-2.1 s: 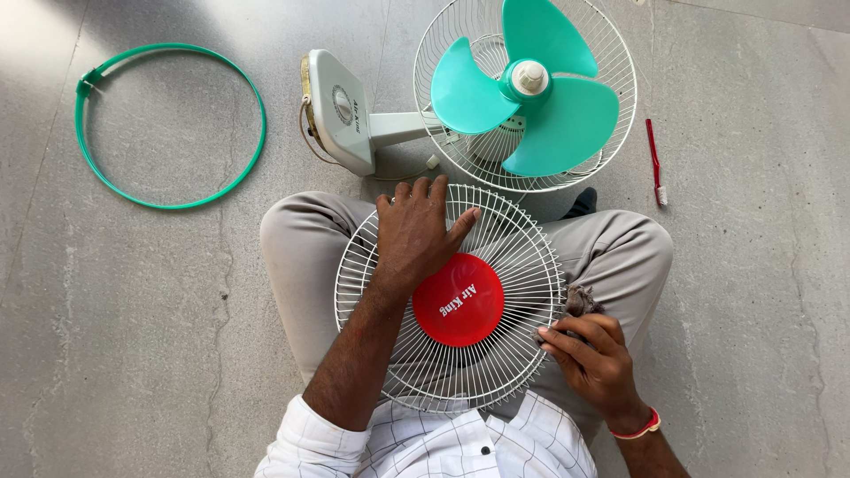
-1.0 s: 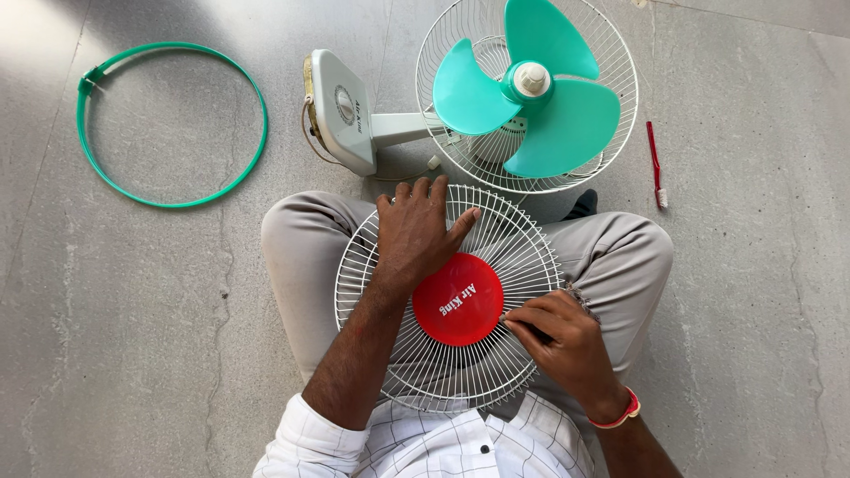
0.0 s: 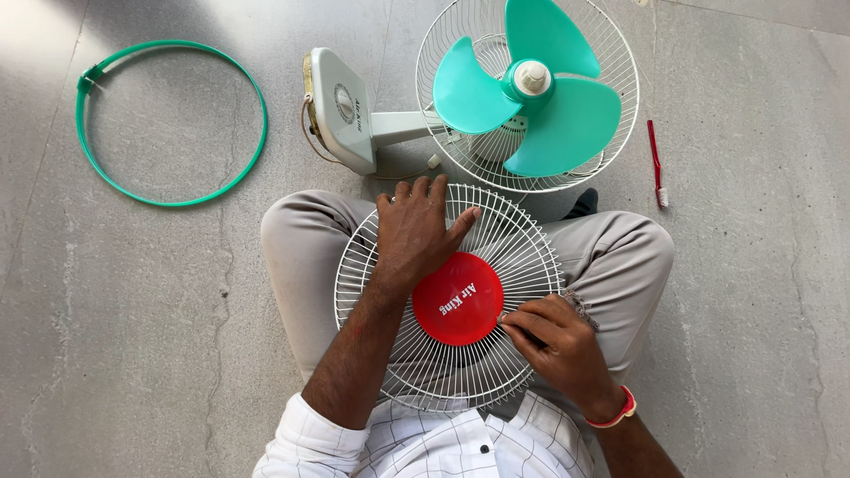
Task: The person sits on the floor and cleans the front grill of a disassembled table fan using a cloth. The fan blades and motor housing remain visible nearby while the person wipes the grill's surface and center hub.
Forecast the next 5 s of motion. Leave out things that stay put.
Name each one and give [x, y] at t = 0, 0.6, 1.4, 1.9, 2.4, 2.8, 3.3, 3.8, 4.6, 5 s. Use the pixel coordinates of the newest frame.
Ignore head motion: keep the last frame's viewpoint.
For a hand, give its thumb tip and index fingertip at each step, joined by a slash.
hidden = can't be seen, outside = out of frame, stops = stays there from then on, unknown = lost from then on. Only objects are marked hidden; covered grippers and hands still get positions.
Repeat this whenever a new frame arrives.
grey-brown cloth: [574, 303] [577, 306] [578, 318] [572, 313] [573, 314] [574, 316] [578, 317] [570, 325] [572, 333] [575, 323]
right hand: [506, 331]/[507, 320] [524, 344]/[524, 333] [529, 355]/[531, 345] [510, 347]/[512, 337] [505, 343]/[511, 333] [516, 347]/[519, 336] [502, 336]/[503, 324] [536, 361]/[535, 347] [536, 368]/[537, 366] [504, 343]/[508, 342]

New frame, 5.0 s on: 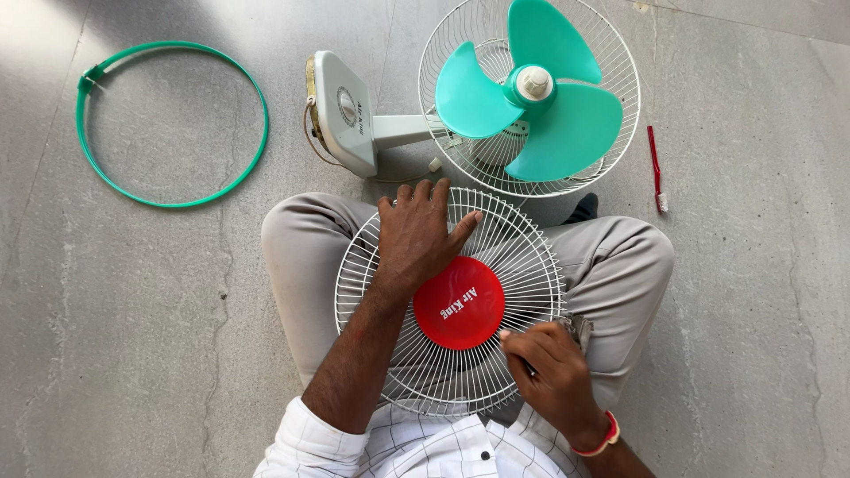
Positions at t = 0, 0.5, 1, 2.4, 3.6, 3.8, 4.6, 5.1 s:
grey-brown cloth: [575, 328] [571, 336] [576, 334] [569, 342] stops
right hand: [504, 347]/[508, 346] [529, 374]/[533, 370] [502, 350]/[503, 348] [538, 379]/[539, 379] [530, 377]/[534, 381] [528, 377]/[532, 380] [534, 382]/[537, 385] [507, 352]/[508, 357]

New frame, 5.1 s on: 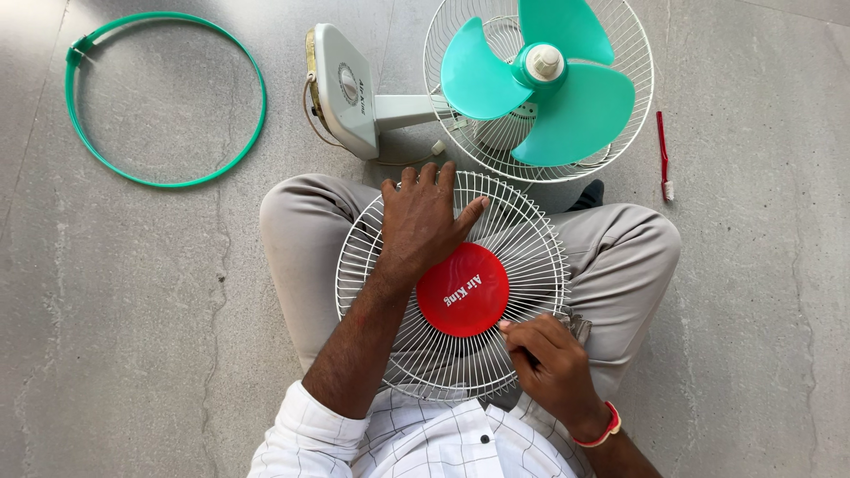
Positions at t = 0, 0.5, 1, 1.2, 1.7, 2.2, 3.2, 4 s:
white wire fan grill with red hub: [461, 288] [450, 280] [443, 287] [464, 290] stops
grey-brown cloth: [576, 328] [564, 319] [550, 296] [555, 285] [537, 286] [569, 276] [577, 260] [556, 281]
left hand: [483, 204]/[447, 169] [445, 194]/[421, 165] [382, 233]/[357, 193] [380, 269]/[349, 236] [446, 229]/[409, 188] [475, 234]/[451, 185] stops
right hand: [509, 338]/[511, 343] [528, 345]/[531, 350] [524, 322]/[525, 327] [547, 298]/[546, 302] [539, 285]/[534, 290] [577, 267]/[575, 275] [524, 278]/[521, 277] [544, 268]/[548, 266]

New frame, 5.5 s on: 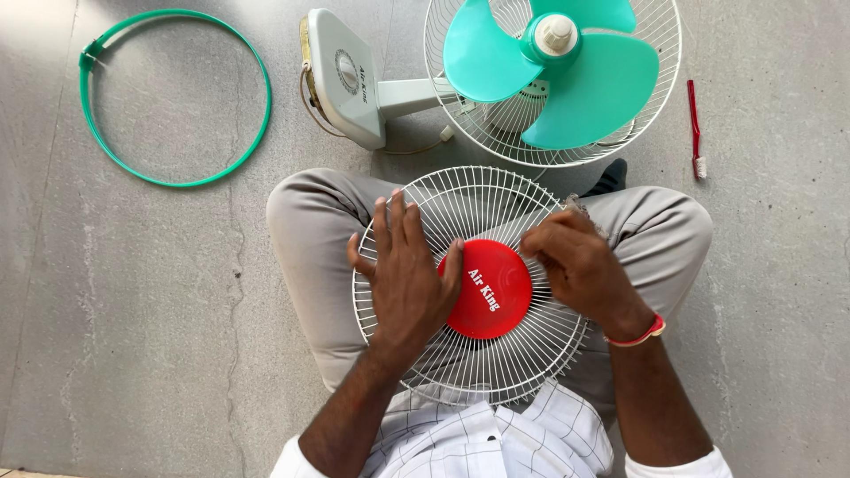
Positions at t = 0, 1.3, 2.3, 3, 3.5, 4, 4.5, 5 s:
grey-brown cloth: [575, 212] [577, 205] [581, 243] [597, 244] [570, 238] [568, 201] stops
left hand: [457, 243]/[414, 205] [479, 197]/[447, 157] [531, 247]/[528, 230] [539, 257]/[538, 250] [528, 247]/[526, 240] [505, 172]/[468, 161] stops
right hand: [535, 249]/[526, 250] [538, 235]/[534, 238] [555, 238]/[560, 238] [845, 200]/[825, 214] [542, 251]/[546, 227] [532, 252]/[529, 238] [543, 235]/[541, 229] [532, 247]/[532, 240]

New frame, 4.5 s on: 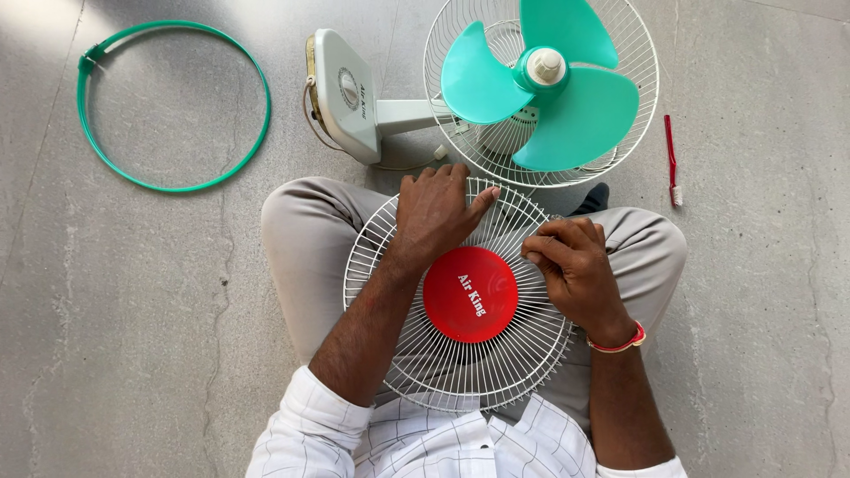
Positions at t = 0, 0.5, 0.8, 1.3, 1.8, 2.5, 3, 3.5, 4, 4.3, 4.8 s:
grey-brown cloth: [552, 223] [554, 223] [568, 252] [554, 226] [554, 223] [555, 221] [557, 226] stops
right hand: [527, 254]/[525, 247] [516, 265]/[516, 258] [541, 242]/[540, 238] [510, 269]/[511, 264] [517, 264]/[517, 257] [529, 253]/[528, 245] [546, 247]/[546, 238] [524, 266]/[525, 258] [542, 253]/[541, 246] [514, 273]/[514, 265] [511, 275]/[511, 265]

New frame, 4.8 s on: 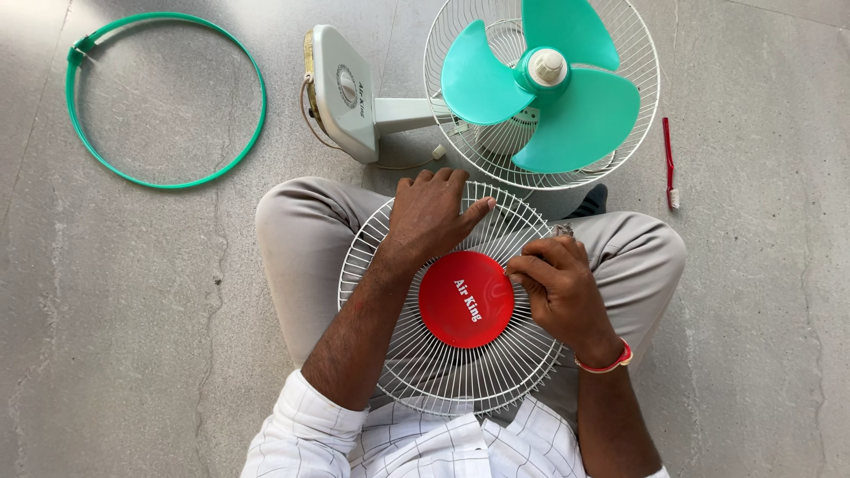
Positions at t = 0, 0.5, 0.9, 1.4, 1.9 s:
grey-brown cloth: [562, 232] [567, 256] [560, 227] [566, 280] [568, 257]
left hand: [492, 205]/[462, 181] [491, 205]/[462, 181] [506, 211]/[491, 187] [520, 282]/[522, 258] [514, 272]/[513, 260]
right hand: [512, 275]/[512, 266] [543, 251]/[545, 244] [510, 281]/[513, 272] [546, 275]/[540, 257] [636, 138]/[639, 134]

